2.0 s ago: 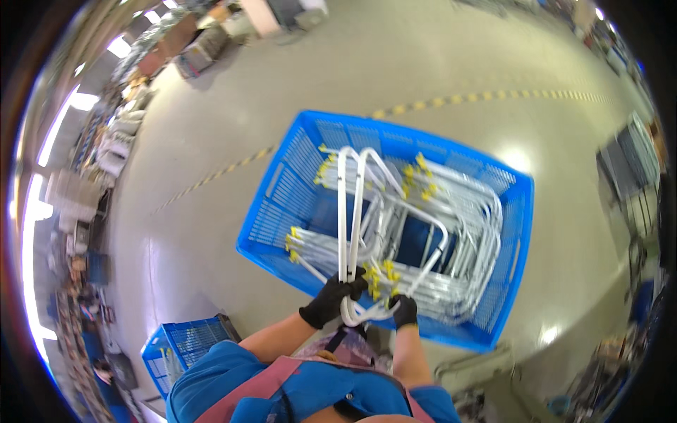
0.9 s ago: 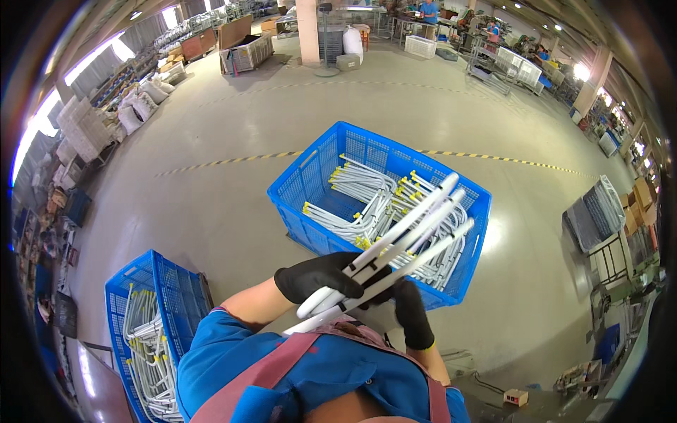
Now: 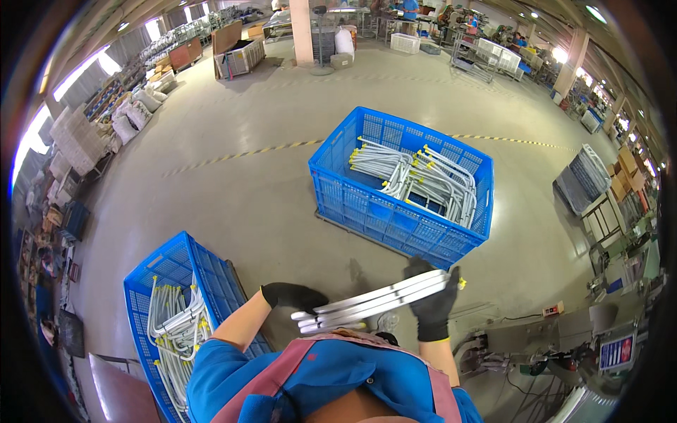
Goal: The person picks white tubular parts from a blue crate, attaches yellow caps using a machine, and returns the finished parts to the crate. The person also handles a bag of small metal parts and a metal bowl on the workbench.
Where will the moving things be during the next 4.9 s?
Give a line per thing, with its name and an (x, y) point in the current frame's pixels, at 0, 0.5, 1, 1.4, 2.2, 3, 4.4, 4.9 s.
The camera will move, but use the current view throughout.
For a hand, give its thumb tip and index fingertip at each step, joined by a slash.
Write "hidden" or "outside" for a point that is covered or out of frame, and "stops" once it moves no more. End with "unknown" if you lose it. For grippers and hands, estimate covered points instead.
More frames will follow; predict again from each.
bunch of white bent tubes with yellow caps: (372, 302) (414, 333) (451, 378) (477, 390) (500, 369) (500, 367) (497, 365) (493, 363)
left hand: (316, 312)/(326, 307) (386, 359)/(393, 353) (424, 396)/(419, 391) (446, 402)/(441, 394) (471, 370)/(462, 365) (473, 364)/(461, 366) (472, 359)/(465, 360) (472, 361)/(465, 357)
right hand: (458, 268)/(426, 258) (350, 377)/(336, 368) (503, 386)/(510, 373) (528, 374)/(536, 362) (545, 365)/(550, 354) (547, 354)/(549, 347) (549, 353)/(550, 350) (545, 344)/(551, 337)

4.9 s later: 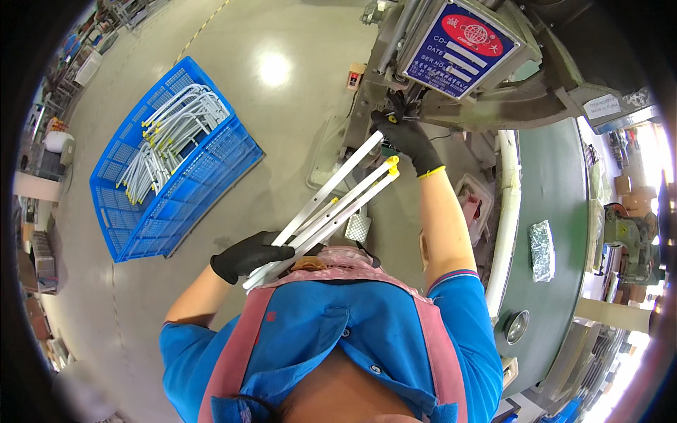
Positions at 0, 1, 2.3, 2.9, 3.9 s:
bunch of white bent tubes with yellow caps: (330, 214) (328, 213) (347, 229) (352, 218) (333, 222)
left hand: (293, 253)/(299, 244) (295, 268)/(298, 249) (326, 278)/(326, 267) (330, 269)/(330, 262) (323, 288)/(320, 277)
right hand: (371, 123)/(375, 107) (378, 161)/(377, 153) (381, 162)/(380, 153) (385, 131)/(386, 118) (360, 128)/(360, 134)

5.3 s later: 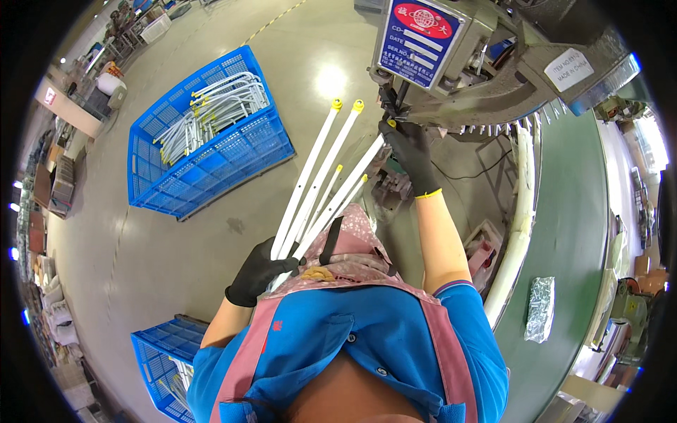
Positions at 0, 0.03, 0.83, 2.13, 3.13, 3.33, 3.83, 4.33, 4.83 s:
bunch of white bent tubes with yellow caps: (317, 192) (317, 193) (317, 207) (208, 158) (197, 208) (203, 201) (214, 194) (276, 164) (283, 197)
left hand: (296, 265)/(297, 240) (296, 265)/(297, 239) (289, 262)/(293, 254) (225, 192)/(230, 154) (127, 252)/(143, 210) (125, 256)/(136, 219) (190, 256)/(207, 242) (252, 221)/(265, 209) (239, 251)/(248, 238)
right hand: (386, 129)/(385, 125) (384, 129)/(383, 125) (385, 137)/(388, 134) (354, 217)/(331, 238) (299, 139)/(270, 140) (293, 130)/(267, 128) (248, 150)/(233, 147) (246, 253)/(240, 250) (347, 158)/(355, 144)

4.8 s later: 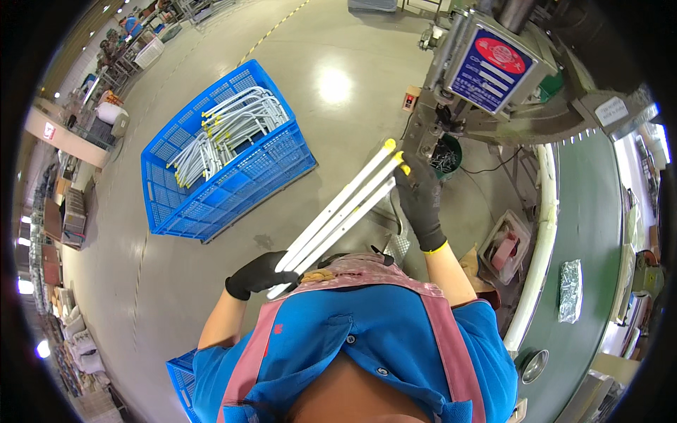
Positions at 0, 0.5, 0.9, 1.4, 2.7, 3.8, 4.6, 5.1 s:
bunch of white bent tubes with yellow caps: (338, 217) (369, 229) (372, 222) (365, 228) (377, 221) (382, 226) (378, 218) (371, 224)
left hand: (297, 276)/(301, 260) (319, 277)/(323, 259) (326, 261)/(329, 251) (324, 262)/(329, 254) (339, 271)/(342, 264) (352, 280)/(351, 274) (344, 280)/(345, 276) (348, 286)/(348, 279)
right hand: (398, 172)/(404, 158) (433, 159)/(437, 161) (429, 142)/(432, 136) (433, 137)/(436, 135) (436, 163)/(434, 157) (434, 156)/(434, 146) (427, 140)/(425, 136) (420, 173)/(421, 171)

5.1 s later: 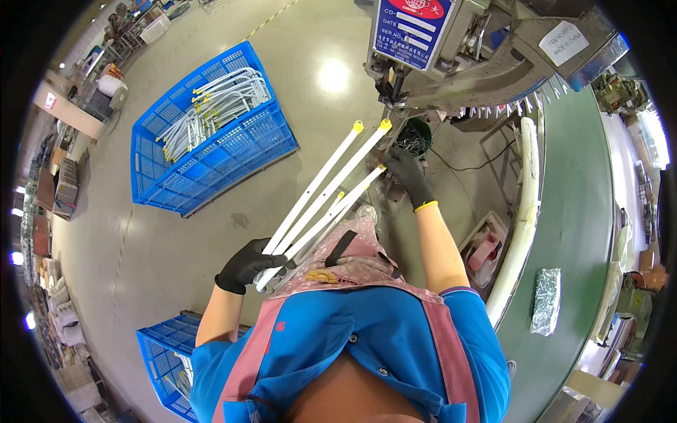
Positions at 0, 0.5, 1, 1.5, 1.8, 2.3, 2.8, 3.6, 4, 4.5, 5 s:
bunch of white bent tubes with yellow caps: (320, 201) (323, 194) (308, 186) (315, 189) (317, 189) (311, 191) (292, 184) (152, 309) (179, 407) outside outside
left hand: (286, 259)/(289, 253) (285, 260)/(292, 249) (281, 250)/(285, 239) (280, 254)/(286, 245) (281, 253)/(287, 244) (284, 247)/(289, 237) (276, 252)/(281, 237) (175, 328)/(164, 302) outside/(158, 422) outside outside
right hand: (382, 156)/(386, 155) (391, 140)/(392, 137) (386, 116)/(386, 110) (384, 120)/(386, 117) (385, 122)/(389, 121) (393, 152)/(391, 155) (372, 178)/(369, 184) (254, 258)/(255, 261) (215, 393)/(229, 396) outside/(253, 420) (231, 413)/(228, 412)

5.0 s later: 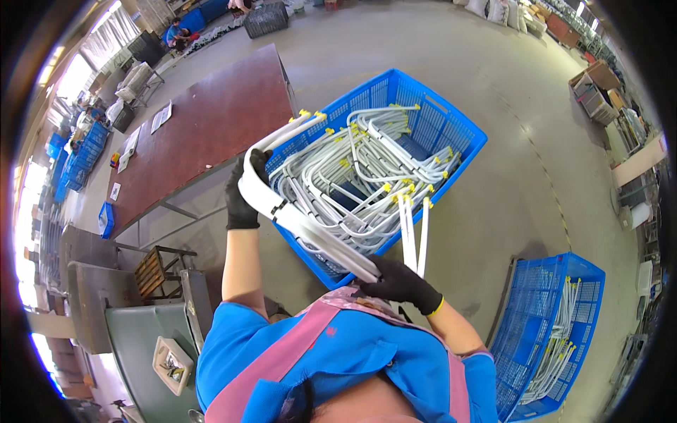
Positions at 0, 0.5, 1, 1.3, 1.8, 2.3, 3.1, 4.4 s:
bunch of white bent tubes with yellow caps: (305, 227) (296, 214) (300, 209) (300, 209) (300, 209) (300, 209) (300, 209) hidden
small stack of white bent tubes with yellow caps: (389, 145) (389, 145) (389, 145) (371, 149) (391, 153) (394, 153) hidden hidden
left hand: (237, 160)/(265, 150) (270, 166)/(276, 166) (342, 234)/(333, 222) (342, 238)/(333, 227) (330, 248)/(318, 235) (336, 249)/(325, 244) (345, 266)/(341, 261) (533, 338)/(532, 332)
right hand: (363, 289)/(363, 264) (324, 253)/(334, 240) (356, 212)/(361, 205) (367, 187)/(373, 174) (414, 192)/(422, 189) (427, 198)/(430, 194) (437, 313)/(442, 314) (492, 399)/(493, 400)

